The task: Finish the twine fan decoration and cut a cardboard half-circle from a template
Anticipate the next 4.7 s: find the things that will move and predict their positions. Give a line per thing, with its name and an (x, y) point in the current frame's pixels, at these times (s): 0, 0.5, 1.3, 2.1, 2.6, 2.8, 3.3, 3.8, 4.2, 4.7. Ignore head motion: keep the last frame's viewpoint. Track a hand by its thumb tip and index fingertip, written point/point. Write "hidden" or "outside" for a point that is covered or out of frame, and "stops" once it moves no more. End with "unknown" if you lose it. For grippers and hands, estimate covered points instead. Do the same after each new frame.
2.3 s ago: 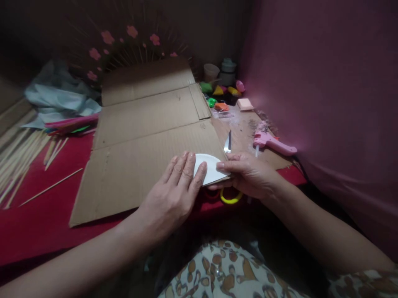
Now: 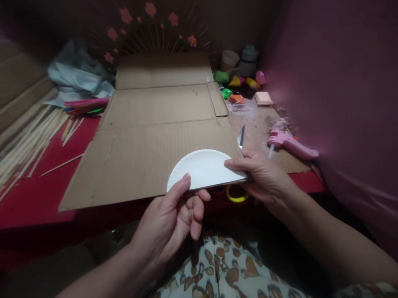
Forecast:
white half paper plate: (203, 170) (205, 173) (206, 172) (199, 164) (193, 171) (196, 173) (197, 173) (202, 167) stops
red and yellow scissors: (239, 161) (239, 161) (239, 161) (235, 160) (260, 152) (245, 118) (191, 114) (196, 111) stops
left hand: (191, 179)/(205, 191) (194, 183)/(206, 196) (194, 237)/(206, 209) (164, 190)/(179, 167) (161, 195)/(178, 173) (166, 195)/(184, 175) (171, 194)/(186, 175) (180, 187)/(195, 168) (182, 186)/(192, 171) (183, 188)/(193, 177)
right hand: (223, 166)/(230, 160) (226, 170)/(229, 162) (225, 168)/(233, 160) (221, 203)/(216, 178) (265, 189)/(248, 172) (241, 152)/(230, 136) (203, 138)/(191, 129) (222, 177)/(213, 178) (226, 177)/(211, 180) (229, 176)/(213, 180)

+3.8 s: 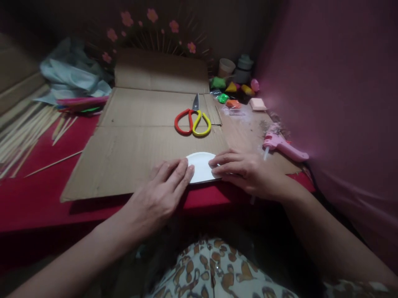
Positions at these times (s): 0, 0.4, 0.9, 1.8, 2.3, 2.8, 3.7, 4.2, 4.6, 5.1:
white half paper plate: (201, 167) (201, 169) (201, 169) (208, 168) (210, 169) (210, 170) (203, 169) stops
left hand: (179, 188)/(194, 168) (181, 187)/(191, 172) (181, 189)/(192, 177) (194, 185)/(205, 175) (196, 185)/(205, 175) (195, 184)/(205, 176) (193, 189)/(202, 179) (174, 193)/(187, 185) (169, 193)/(180, 189) (163, 202)/(177, 194)
right hand: (221, 177)/(212, 179) (225, 177)/(210, 181) (228, 177)/(212, 181) (230, 179)/(219, 185) (231, 178)/(219, 184) (236, 178)/(218, 184) (213, 185)/(199, 169) (191, 209)/(194, 174) (181, 221)/(188, 173) (181, 216)/(185, 175)

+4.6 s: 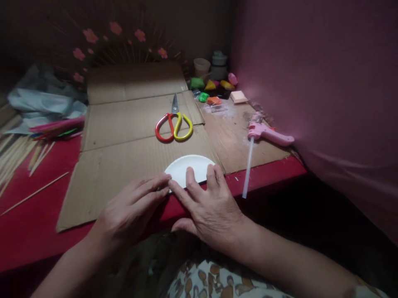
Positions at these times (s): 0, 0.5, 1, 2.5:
left hand: (157, 203)/(167, 196) (151, 213)/(164, 203) (150, 208)/(165, 190) (154, 204)/(167, 186)
right hand: (173, 229)/(173, 178) (174, 225)/(172, 181) (175, 223)/(170, 182) (170, 223)/(181, 168)

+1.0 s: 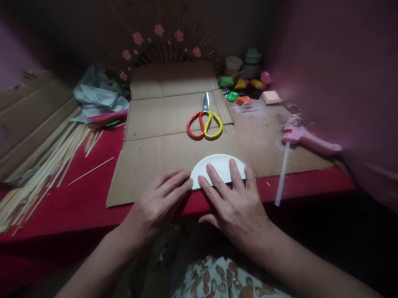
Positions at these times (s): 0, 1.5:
right hand: (201, 217)/(199, 177) (198, 216)/(212, 165)

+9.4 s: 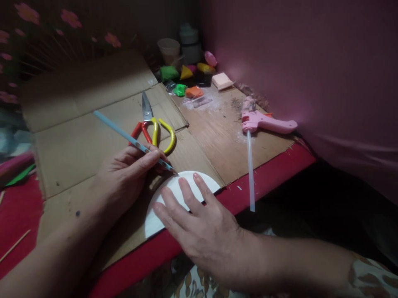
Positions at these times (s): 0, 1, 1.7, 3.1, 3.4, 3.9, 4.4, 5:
light blue pen: (136, 143) (132, 147) (131, 147) (198, 145) (198, 145) (184, 138) (170, 140) (167, 141)
left hand: (161, 154)/(162, 157) (155, 157)/(159, 157) (157, 155)/(160, 158) (220, 166)/(215, 162) (219, 166)/(216, 164) (206, 157)/(202, 156) (196, 157)/(194, 156) (193, 157)/(193, 157)

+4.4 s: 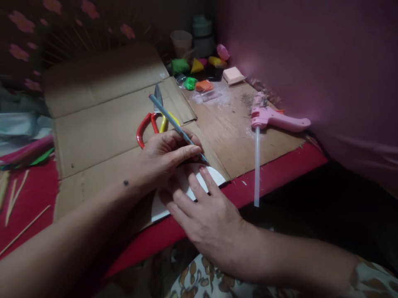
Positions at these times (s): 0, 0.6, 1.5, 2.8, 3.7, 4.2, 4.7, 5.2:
light blue pen: (179, 130) (176, 131) (143, 134) (96, 199) (64, 280) (88, 219) (84, 251) (78, 274)
left hand: (203, 148)/(202, 148) (201, 148)/(201, 148) (174, 151)/(176, 149) (142, 191)/(148, 187) (132, 227)/(135, 223) (135, 206)/(139, 202) (134, 222)/(137, 218) (133, 232)/(134, 229)
right hand: (179, 213)/(165, 190) (180, 213)/(168, 192) (179, 216)/(166, 192) (180, 217)/(163, 195) (182, 218)/(163, 196) (182, 221)/(162, 197) (181, 220)/(157, 204) (182, 220)/(157, 204)

